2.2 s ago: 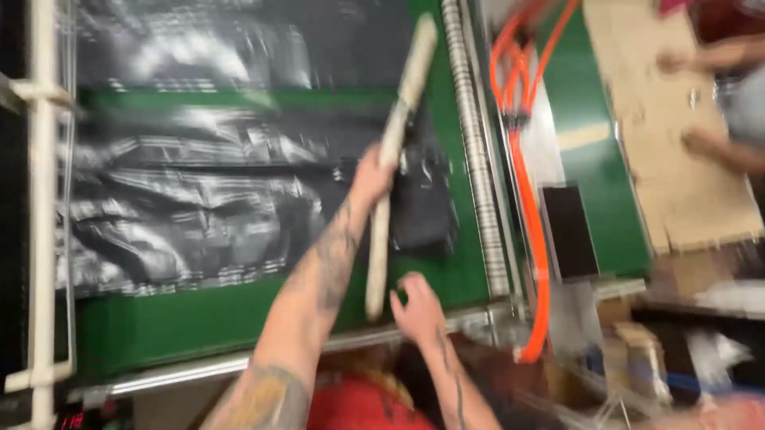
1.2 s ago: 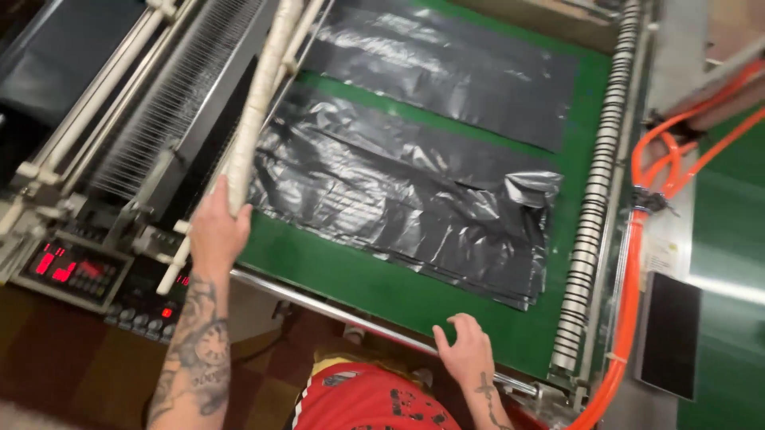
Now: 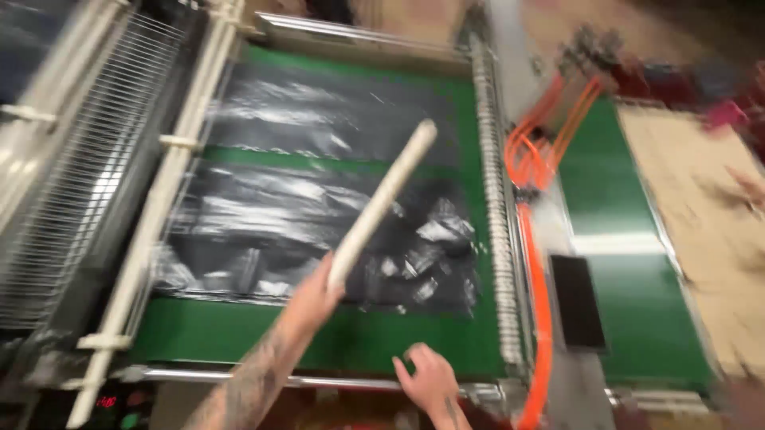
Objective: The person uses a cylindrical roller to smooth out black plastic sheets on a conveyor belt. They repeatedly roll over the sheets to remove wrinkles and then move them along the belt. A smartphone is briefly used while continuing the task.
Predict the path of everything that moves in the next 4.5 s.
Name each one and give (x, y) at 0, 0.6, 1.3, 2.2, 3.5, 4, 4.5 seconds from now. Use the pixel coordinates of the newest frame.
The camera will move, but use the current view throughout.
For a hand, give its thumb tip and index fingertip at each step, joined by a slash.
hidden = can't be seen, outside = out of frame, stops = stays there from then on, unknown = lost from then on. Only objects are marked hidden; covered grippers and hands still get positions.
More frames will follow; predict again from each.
long white roller stick: (356, 239) (183, 237) (411, 210) (189, 268) (301, 252) (250, 257) (414, 224)
left hand: (341, 290)/(330, 254) (201, 286)/(166, 263) (419, 226)/(406, 200) (217, 316)/(182, 303) (282, 330)/(265, 302) (258, 321)/(232, 300) (423, 222)/(415, 209)
right hand: (396, 360)/(408, 361) (397, 363)/(407, 361) (402, 355)/(414, 361) (400, 355)/(413, 345) (398, 322)/(410, 305) (397, 329)/(410, 308) (405, 356)/(413, 352)

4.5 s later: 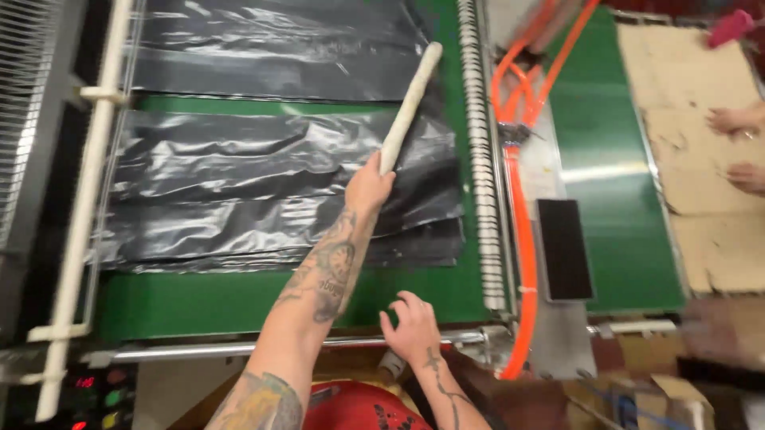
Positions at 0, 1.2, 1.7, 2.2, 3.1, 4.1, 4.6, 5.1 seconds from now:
long white roller stick: (382, 177) (176, 261) (363, 172) (341, 191) (168, 236) (200, 239) (167, 257) (113, 177)
left hand: (392, 174)/(383, 160) (199, 300)/(166, 282) (377, 177)/(367, 154) (345, 207)/(336, 174) (195, 295)/(153, 272) (221, 312)/(187, 296) (182, 289)/(150, 265) (138, 202)/(93, 176)
right hand: (384, 314)/(393, 309) (373, 314)/(383, 314) (380, 312)/(389, 312) (378, 311)/(388, 310) (377, 312)/(386, 315) (366, 314)/(379, 314) (377, 312)/(386, 317) (382, 310)/(390, 311)

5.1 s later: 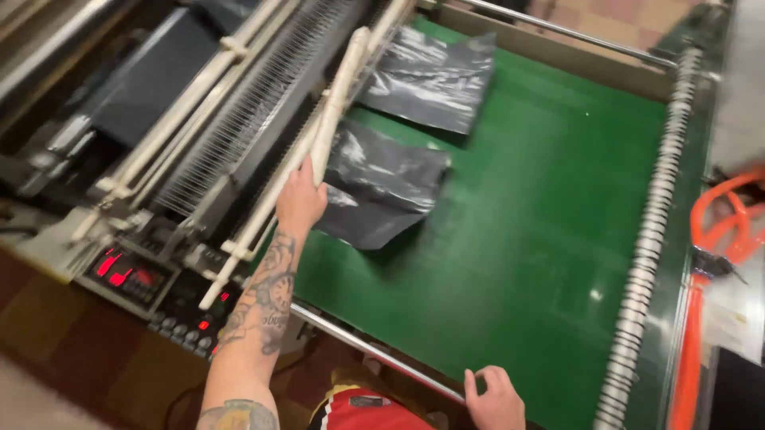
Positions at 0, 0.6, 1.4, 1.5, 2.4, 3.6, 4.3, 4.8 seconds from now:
long white roller stick: (318, 161) (499, 249) (352, 254) (353, 263) (391, 152) (301, 199) (536, 225) (431, 203)
left hand: (325, 186)/(306, 156) (512, 245)/(509, 229) (349, 310)/(334, 287) (352, 310)/(338, 288) (389, 174)/(384, 149) (305, 233)/(286, 205) (524, 237)/(524, 218) (427, 208)/(436, 192)
right hand: (469, 373)/(476, 380) (464, 373)/(473, 380) (451, 331)/(474, 314) (453, 331)/(475, 315) (449, 352)/(470, 330) outside (463, 429)/(468, 424) (451, 339)/(466, 329)

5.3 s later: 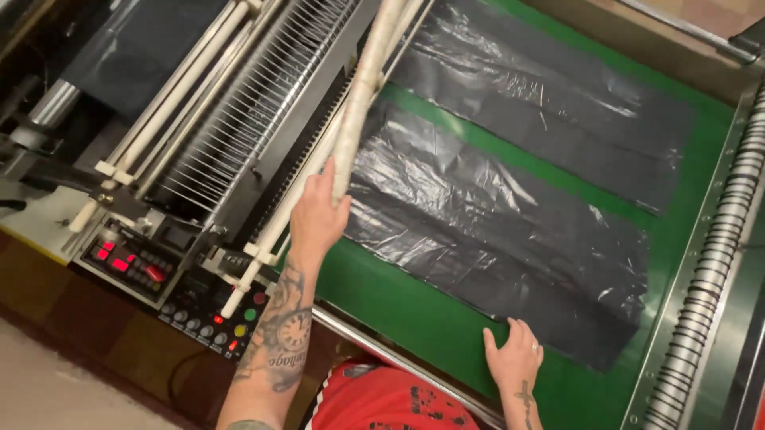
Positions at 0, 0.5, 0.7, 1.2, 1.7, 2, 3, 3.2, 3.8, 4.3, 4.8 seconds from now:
long white roller stick: (344, 149) (477, 183) (555, 252) (478, 271) (384, 228) (449, 179) (557, 263) (497, 224) (490, 202) (572, 267) (487, 181)
left hand: (352, 197)/(334, 159) (475, 202)/(469, 170) (557, 257)/(560, 234) (468, 302)/(462, 266) (371, 295)/(366, 259) (388, 202)/(386, 182) (390, 273)/(373, 279) (330, 291)/(315, 312) (408, 207)/(411, 187) (474, 247)/(467, 218) (390, 270)/(372, 279)
right hand: (488, 333)/(511, 321) (491, 380)/(500, 381) (489, 381)/(498, 382) (484, 402)/(485, 400) (422, 399)/(432, 375) (436, 297)/(447, 287) (487, 353)/(503, 336) (465, 352)/(474, 346) (464, 303)/(474, 300) (519, 364)/(515, 353) (448, 331)/(453, 320)

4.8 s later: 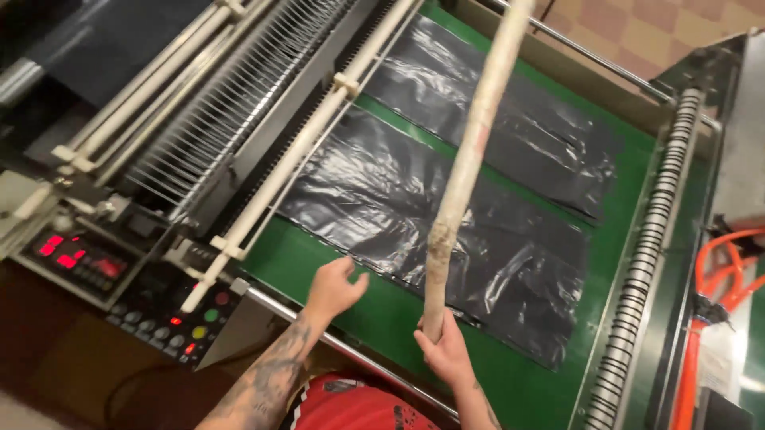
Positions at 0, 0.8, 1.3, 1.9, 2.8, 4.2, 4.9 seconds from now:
long white roller stick: (458, 191) (509, 232) (535, 257) (393, 153) (571, 299) (532, 256) (505, 233)
left hand: (364, 274)/(345, 282) (425, 222)/(427, 201) (443, 245)/(443, 219) (324, 277)/(320, 257) (437, 262)/(434, 245) (421, 250)/(419, 232) (348, 298)/(333, 280)
right hand: (418, 334)/(423, 323) (456, 320)/(474, 317) (472, 339)/(487, 332) (381, 286)/(393, 273) (494, 358)/(505, 361) (466, 333)/(483, 331) (443, 348)/(454, 337)

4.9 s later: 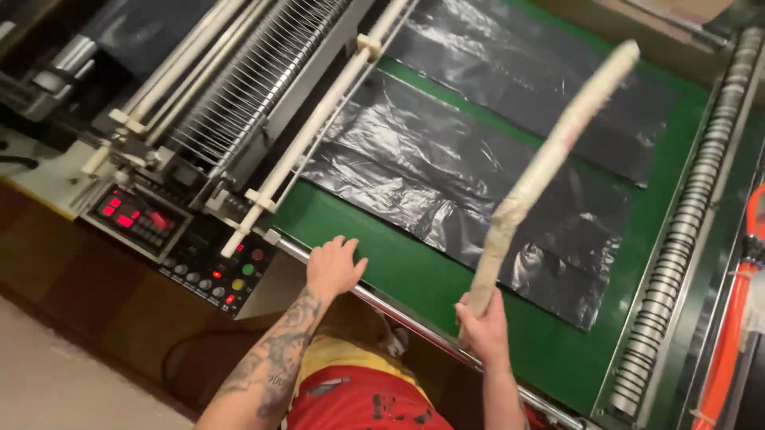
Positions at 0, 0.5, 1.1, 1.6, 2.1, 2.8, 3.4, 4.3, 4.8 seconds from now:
long white roller stick: (526, 191) (441, 156) (567, 240) (588, 241) (522, 164) (391, 196) (395, 183) (342, 143) (437, 142)
left hand: (367, 259)/(354, 243) (366, 254)/(355, 240) (454, 259)/(445, 240) (369, 252)/(367, 241) (372, 250)/(369, 239) (371, 248)/(367, 240) (366, 249)/(363, 238) (396, 206)/(370, 183) (442, 153)/(440, 137)
right hand: (461, 307)/(473, 297) (417, 281)/(430, 256) (494, 308)/(506, 302) (503, 315)/(515, 298) (468, 315)/(489, 298) (458, 318)/(468, 294) (457, 313)/(468, 290) (405, 317)/(424, 283) (463, 346)/(473, 335)

